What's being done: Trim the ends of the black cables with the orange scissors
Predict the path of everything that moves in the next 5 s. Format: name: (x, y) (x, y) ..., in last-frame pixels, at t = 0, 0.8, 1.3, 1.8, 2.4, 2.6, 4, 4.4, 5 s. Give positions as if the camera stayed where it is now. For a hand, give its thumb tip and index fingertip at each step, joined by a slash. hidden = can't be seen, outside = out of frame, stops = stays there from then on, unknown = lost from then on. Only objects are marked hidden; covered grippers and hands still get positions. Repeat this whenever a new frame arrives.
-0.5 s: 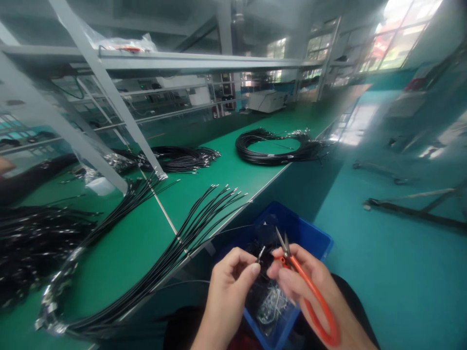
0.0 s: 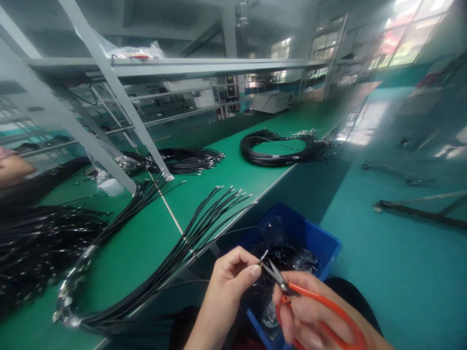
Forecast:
orange-handled scissors: (299, 297) (296, 293) (300, 271) (290, 267) (284, 265) (283, 264) (291, 296) stops
left hand: (262, 266)/(260, 273) (262, 266)/(261, 273) (267, 270)/(264, 280) (267, 273)/(265, 282) (260, 270)/(262, 281) (260, 269)/(263, 281) (254, 264)/(254, 271) (255, 265)/(257, 273) (254, 263)/(254, 269)
right hand: (290, 301)/(281, 311) (281, 293)/(274, 292) (279, 263)/(283, 247) (270, 261)/(273, 248) (266, 263)/(269, 247) (266, 269)/(268, 248) (287, 301)/(274, 295) (289, 293)/(278, 296) (271, 313)/(276, 298)

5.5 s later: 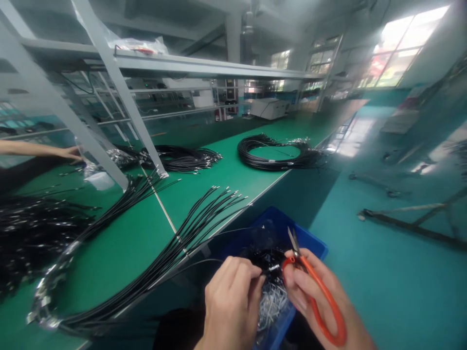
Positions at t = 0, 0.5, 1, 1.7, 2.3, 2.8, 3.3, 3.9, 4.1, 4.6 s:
orange-handled scissors: (305, 272) (322, 264) (313, 262) (321, 269) (298, 273) (297, 271) (294, 272) stops
black cable: (266, 271) (195, 253) hidden hidden hidden hidden hidden hidden hidden hidden
black cable: hidden hidden (267, 238) (288, 271) (281, 268) (274, 271) (266, 266) (273, 271) (268, 270) (277, 271)
left hand: (262, 279)/(268, 282) (190, 252)/(194, 255) (255, 241)/(257, 233) (283, 282)/(287, 282) (283, 267)/(279, 272) (276, 269)/(271, 271) (256, 262)/(265, 263) (274, 265)/(273, 275) (265, 259)/(266, 261) (279, 266)/(278, 275)
right hand: (293, 269)/(291, 257) (311, 265)/(307, 250) (297, 251)/(297, 245) (300, 257)/(308, 244) (279, 268)/(288, 250) (281, 265)/(284, 252) (281, 261)/(281, 255) (282, 267)/(280, 257) (283, 267)/(281, 255) (280, 267)/(285, 265)

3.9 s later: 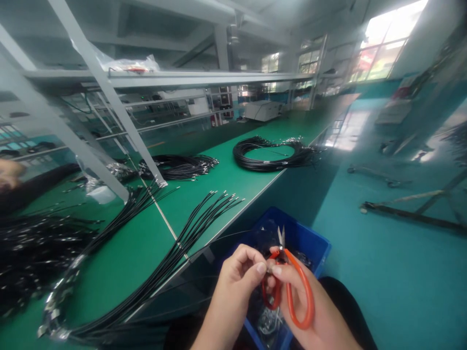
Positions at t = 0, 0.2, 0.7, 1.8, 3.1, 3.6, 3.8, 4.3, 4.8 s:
orange-handled scissors: (285, 268) (285, 268) (284, 269) (292, 260) (270, 289) (269, 285) (271, 285) (272, 289) (271, 282)
black cable: (266, 268) (262, 268) (269, 268) (264, 264) (243, 248) (250, 251) (250, 251) (247, 251) (252, 253)
left hand: (266, 263)/(266, 272) (258, 257)/(260, 260) (270, 263)/(270, 272) (266, 270)/(263, 278) (246, 254)/(245, 255) (253, 257)/(255, 259) (253, 257)/(254, 257) (250, 256)/(250, 259) (252, 257)/(254, 261)
right hand: (275, 264)/(274, 255) (276, 264)/(274, 253) (272, 264)/(276, 262) (273, 253)/(280, 239) (251, 296)/(256, 291) (249, 287)/(252, 279) (253, 284)/(256, 284) (257, 292)/(256, 292) (257, 281)/(258, 284)

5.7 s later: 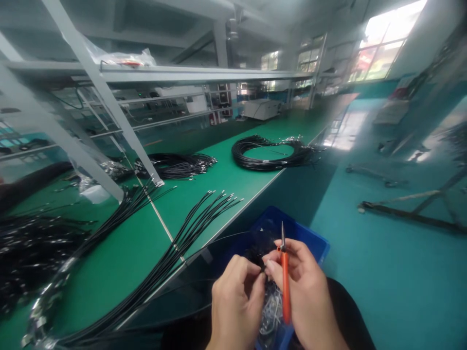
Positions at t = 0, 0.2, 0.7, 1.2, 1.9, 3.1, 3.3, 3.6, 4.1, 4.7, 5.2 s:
orange-handled scissors: (285, 268) (281, 270) (288, 277) (277, 295) (290, 274) (279, 293) (279, 291) (277, 289) (289, 279) (313, 265) (323, 262)
black cable: (263, 269) (262, 268) (256, 265) (246, 264) (256, 265) (248, 262) (249, 262) (247, 263) (242, 258) (208, 247) hidden
left hand: (260, 272)/(263, 284) (259, 272)/(261, 284) (255, 269)/(255, 277) (247, 269)/(246, 274) (253, 271)/(254, 277) (251, 268)/(246, 273) (251, 269)/(245, 274) (250, 269)/(245, 276) (244, 263)/(244, 267) (207, 249)/(211, 247) (273, 255)/(282, 256)
right hand: (267, 256)/(277, 244) (269, 258)/(275, 248) (265, 274)/(274, 257) (269, 313)/(259, 301) (269, 272)/(276, 255) (274, 304)/(264, 299) (270, 303)/(263, 297) (262, 300)/(258, 295) (274, 286)/(271, 278) (293, 258)/(293, 247) (303, 247)/(305, 240)

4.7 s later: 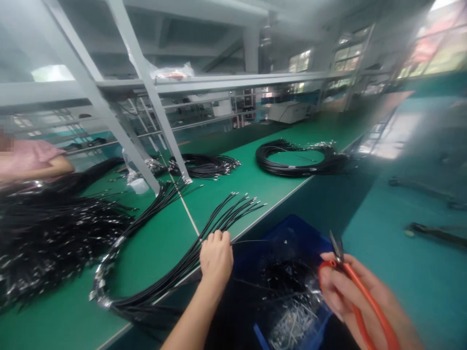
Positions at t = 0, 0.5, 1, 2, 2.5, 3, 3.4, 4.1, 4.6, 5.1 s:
orange-handled scissors: (350, 282) (365, 281) (349, 287) (318, 282) (314, 280) (318, 275) (318, 279) (300, 280) (295, 297) (296, 294)
black cable: hidden (312, 262) (310, 279) (295, 276) (286, 267) (288, 271) (288, 271) (286, 269) (269, 252) (277, 258)
left hand: (230, 246)/(235, 244) (305, 263)/(314, 266) (307, 283)/(305, 293) (296, 270)/(296, 280) (278, 263)/(278, 267) (288, 275)/(287, 283) (289, 274)/(284, 282) (289, 276)/(288, 281) (272, 259)/(275, 260) (280, 263)/(280, 265)
right hand: (327, 271)/(326, 259) (340, 261)/(341, 254) (322, 270)/(330, 256) (298, 272)/(306, 261) (298, 266)/(302, 257) (295, 258)/(301, 249) (294, 262)/(307, 254) (295, 275)/(293, 263) (275, 298)/(278, 297) (279, 288)/(278, 289)

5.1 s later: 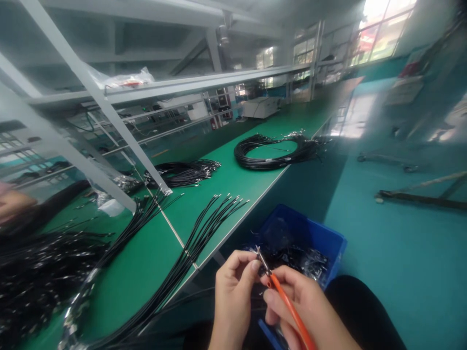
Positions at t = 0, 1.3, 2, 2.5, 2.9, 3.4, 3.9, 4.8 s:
orange-handled scissors: (278, 288) (301, 269) (300, 270) (296, 267) (296, 271) (293, 272) (298, 290) (299, 277)
black cable: (258, 256) (273, 261) (270, 265) (275, 268) (270, 266) (272, 265) (259, 260) (262, 265)
left hand: (260, 261)/(261, 262) (269, 266)/(273, 270) (267, 270)/(271, 280) (269, 273)/(275, 282) (266, 271)/(271, 281) (267, 269)/(271, 283) (255, 266)/(257, 274) (260, 269)/(261, 276)
right hand: (260, 287)/(262, 287) (281, 264)/(287, 248) (275, 262)/(283, 248) (274, 252)/(282, 248) (272, 262)/(282, 250) (271, 265)/(282, 251) (284, 299)/(276, 286) (277, 278)/(282, 258)

